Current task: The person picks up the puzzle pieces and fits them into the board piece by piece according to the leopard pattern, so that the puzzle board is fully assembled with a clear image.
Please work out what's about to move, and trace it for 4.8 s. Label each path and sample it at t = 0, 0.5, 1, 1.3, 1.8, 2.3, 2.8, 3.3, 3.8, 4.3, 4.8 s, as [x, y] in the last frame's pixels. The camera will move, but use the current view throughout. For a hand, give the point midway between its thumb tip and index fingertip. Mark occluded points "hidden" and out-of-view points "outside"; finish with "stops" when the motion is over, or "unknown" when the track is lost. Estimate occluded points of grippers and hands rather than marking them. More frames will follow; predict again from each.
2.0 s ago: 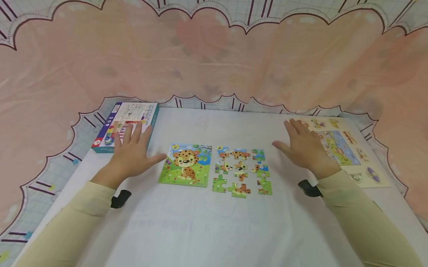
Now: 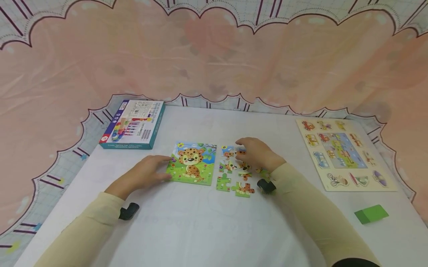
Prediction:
puzzle corner piece with yellow logo and leopard ear: [228, 151] [228, 151] [227, 151] [227, 150] [227, 150] [227, 151] [228, 150] [227, 149] [217, 150] [204, 151] [196, 152]
right hand: [231, 149] [227, 149] [226, 150] [225, 150] [225, 149] [225, 150] [225, 149] [225, 148] [215, 148] [203, 151] [195, 152]

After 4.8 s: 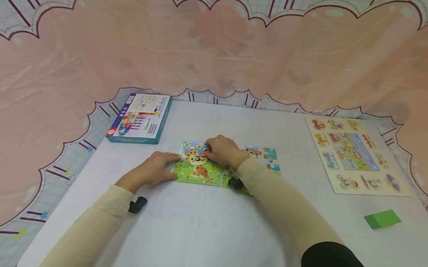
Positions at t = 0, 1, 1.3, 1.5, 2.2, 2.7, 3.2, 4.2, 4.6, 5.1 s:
puzzle corner piece with yellow logo and leopard ear: [202, 149] [191, 147] stops
right hand: [201, 148] [192, 148] stops

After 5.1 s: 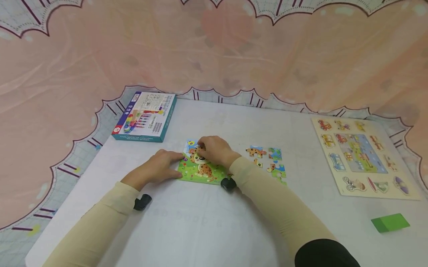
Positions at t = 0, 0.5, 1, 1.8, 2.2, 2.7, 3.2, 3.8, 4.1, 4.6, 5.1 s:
puzzle piece with spotted leopard forehead: [256, 151] [256, 151] [256, 151] [256, 151] [256, 151] [255, 152] [255, 152] [254, 150] [252, 149] [241, 148] [230, 150]
right hand: [194, 148] [196, 147] [211, 147] [237, 147] [247, 148] [254, 150] [254, 151] [254, 150] [252, 149] [241, 148] [229, 150]

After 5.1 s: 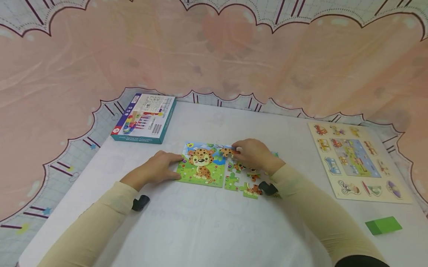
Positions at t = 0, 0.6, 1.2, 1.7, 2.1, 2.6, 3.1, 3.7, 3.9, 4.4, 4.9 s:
puzzle piece with spotted leopard forehead: [229, 152] [216, 152] [209, 152] [206, 151] [205, 150] stops
right hand: [228, 152] [216, 152] [210, 152] [208, 151] [206, 151] [204, 151] stops

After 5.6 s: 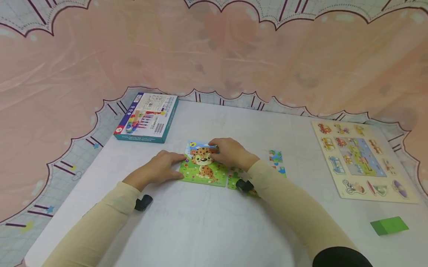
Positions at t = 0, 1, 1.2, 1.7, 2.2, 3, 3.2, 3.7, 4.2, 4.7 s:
puzzle corner piece with blue sky and leaves: [276, 156] [276, 156] [276, 156] [276, 156] [275, 156] [276, 155] [275, 155] [274, 154] [268, 151] [254, 148]
right hand: [205, 150] [238, 147] [245, 148] [261, 152] [271, 155] [273, 155] [273, 155] [272, 153] [266, 149] [251, 146]

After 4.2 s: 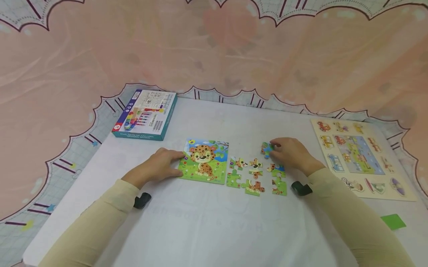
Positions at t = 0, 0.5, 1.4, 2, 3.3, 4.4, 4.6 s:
puzzle corner piece with blue sky and leaves: [267, 149] [253, 146] [232, 149] [223, 149] [219, 148] stops
right hand: [266, 147] [251, 144] [229, 147] [222, 148] [217, 148] stops

